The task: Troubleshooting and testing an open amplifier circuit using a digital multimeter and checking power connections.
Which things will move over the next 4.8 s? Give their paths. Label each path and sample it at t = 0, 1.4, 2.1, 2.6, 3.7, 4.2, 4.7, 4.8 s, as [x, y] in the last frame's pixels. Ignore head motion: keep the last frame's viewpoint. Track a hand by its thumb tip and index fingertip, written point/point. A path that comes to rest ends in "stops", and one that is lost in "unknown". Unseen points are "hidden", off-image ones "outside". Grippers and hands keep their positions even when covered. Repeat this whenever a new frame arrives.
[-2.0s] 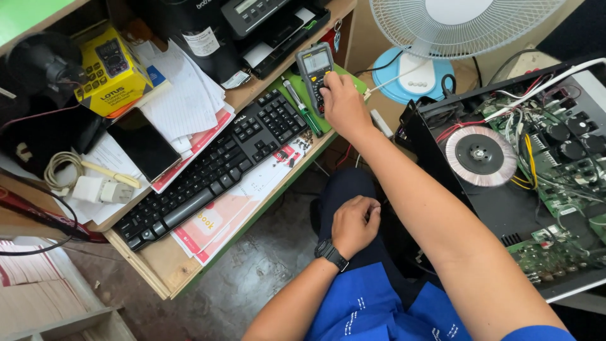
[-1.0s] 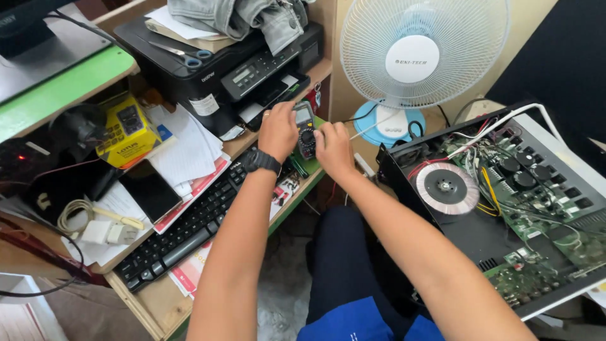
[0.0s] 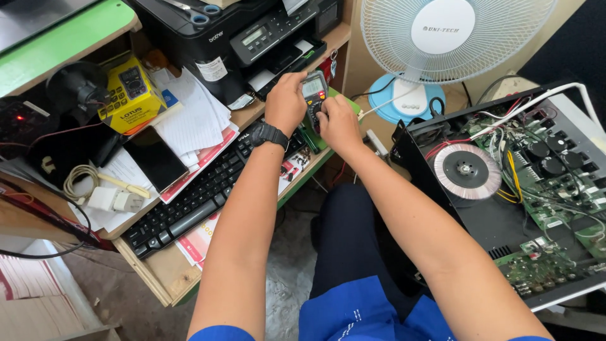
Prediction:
gray digital multimeter: [316, 100] [310, 99] [322, 86] [315, 92] [313, 110] stops
left hand: [298, 82]/[306, 71] [308, 112]/[289, 97] [336, 90]/[312, 69] [321, 87]/[294, 83] [310, 100]/[288, 92] [302, 102]/[296, 89] [384, 165]/[384, 164] [397, 193]/[400, 198]
right hand: [318, 114]/[325, 113] [363, 220]/[362, 207] [356, 205]/[351, 201] [354, 208]/[350, 204] [351, 218]/[347, 216] [353, 220]/[347, 218] [405, 250]/[399, 247] [447, 267]/[441, 263]

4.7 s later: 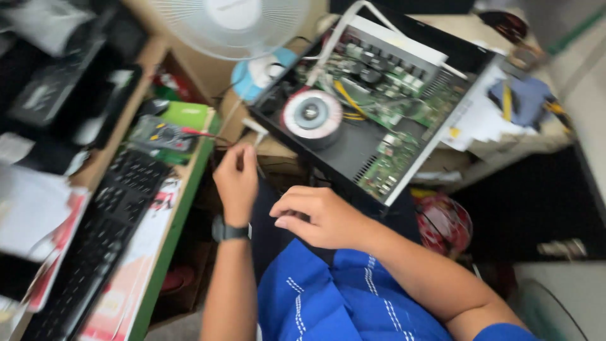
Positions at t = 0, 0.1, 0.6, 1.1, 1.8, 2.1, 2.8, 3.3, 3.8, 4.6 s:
white power strip: [256, 127] [256, 127] [256, 127] [256, 127] [256, 127] [256, 127] [256, 127] [256, 127] [256, 127] [258, 139]
black power plug with cord: hidden hidden hidden [362, 227] [262, 215] [261, 185] [258, 145] [268, 148] [252, 136] [263, 145]
left hand: [250, 149]/[251, 147] [277, 166]/[283, 168] [377, 234]/[366, 210] [366, 232]/[363, 228] [269, 224]/[274, 199] [265, 191]/[262, 177] [260, 155]/[263, 153] [265, 158]/[264, 150] [252, 144]/[244, 134] [261, 151]/[250, 140]
right hand: [277, 216]/[273, 217] [310, 211]/[304, 211] [439, 177]/[447, 162] [435, 212]/[420, 202] [309, 219]/[302, 213] [269, 183]/[268, 180] [279, 162]/[280, 150] [276, 163]/[279, 148] [272, 161]/[274, 147] [273, 158]/[271, 139]

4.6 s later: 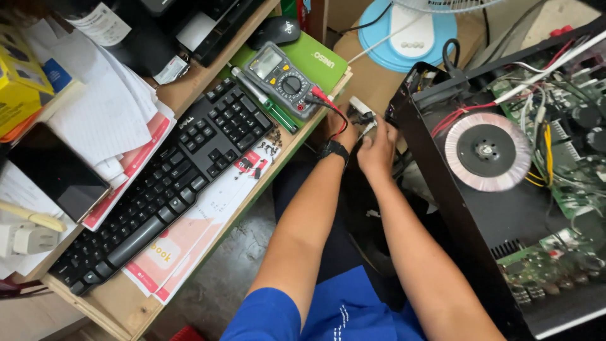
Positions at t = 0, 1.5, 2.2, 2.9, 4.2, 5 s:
black power plug with cord: [364, 118] [348, 132] [359, 129] [365, 129] [379, 116] [381, 123]
left hand: [358, 124]/[352, 105] outside [348, 238]/[345, 220] [351, 134]/[335, 110] [363, 169]/[359, 155] [364, 121]/[357, 115]
right hand: [366, 137]/[377, 116] [344, 141]/[347, 136] [358, 138]/[355, 131] [358, 133]/[367, 127] [377, 123]/[383, 108] [366, 126]/[367, 126]

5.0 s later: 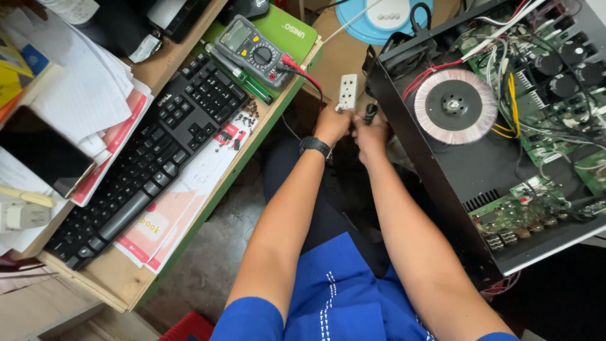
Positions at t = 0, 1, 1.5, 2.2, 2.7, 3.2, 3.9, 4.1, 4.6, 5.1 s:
white power strip: [347, 93] [340, 93] [337, 98] [339, 110] [343, 94] [369, 99] [367, 94] [353, 84] [358, 91] [355, 95]
black power plug with cord: [370, 112] [368, 112] [367, 109] hidden hidden hidden hidden hidden [380, 94] [378, 97]
left hand: [352, 111]/[345, 105] [335, 110]/[330, 99] [341, 104]/[340, 111] [351, 126]/[334, 115] [366, 115]/[356, 102] [381, 121]/[380, 110] [383, 116]/[379, 105] [377, 110]/[358, 97] [374, 117]/[361, 98] [371, 114]/[359, 98]
right hand: [356, 116]/[356, 116] [373, 120]/[375, 113] [369, 123]/[374, 110] [335, 170]/[343, 151] outside outside outside [475, 224]/[471, 216] [378, 100]/[372, 101] [369, 110]/[383, 99]

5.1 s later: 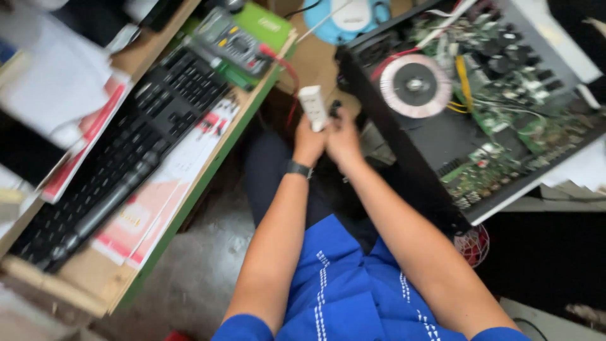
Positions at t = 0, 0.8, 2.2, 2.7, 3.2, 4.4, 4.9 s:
white power strip: [313, 107] [316, 112] [311, 108] [307, 96] [317, 101] stops
left hand: [331, 124]/[318, 110] [332, 137]/[321, 118] [324, 126]/[321, 115] [322, 109]/[313, 106] [321, 118]/[314, 103] [315, 119]/[311, 104] [314, 119]/[311, 105]
right hand: [328, 120]/[340, 109] [475, 59]/[467, 70] [329, 115]/[329, 114] [339, 120]/[343, 115] stops

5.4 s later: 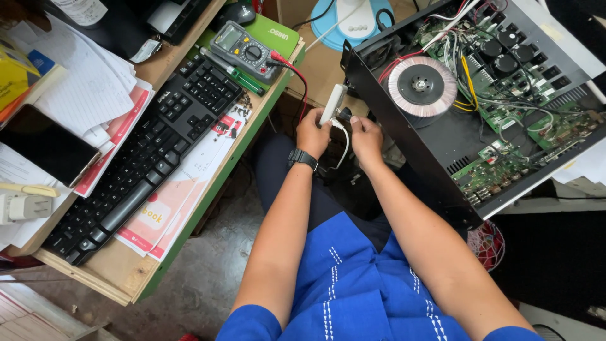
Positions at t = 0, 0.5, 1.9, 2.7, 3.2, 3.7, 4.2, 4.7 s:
white power strip: [332, 105] [334, 106] [330, 111] [334, 114] [314, 103] [327, 108] stops
black power plug with cord: [345, 115] [346, 115] [341, 120] [345, 123] [367, 146] [360, 129] [340, 120] [336, 117]
left hand: [328, 122]/[326, 112] [331, 123]/[328, 112] [326, 130]/[322, 116] [331, 131]/[328, 116] [313, 118]/[308, 115] [318, 124]/[315, 114] [333, 134]/[333, 127] [331, 132]/[327, 124]
right hand: [352, 117]/[350, 116] [354, 117]/[352, 116] [350, 122]/[346, 125] [353, 123]/[348, 128] [376, 147]/[375, 149] [362, 131]/[368, 130] [346, 124]/[349, 122] [341, 120]/[346, 118]

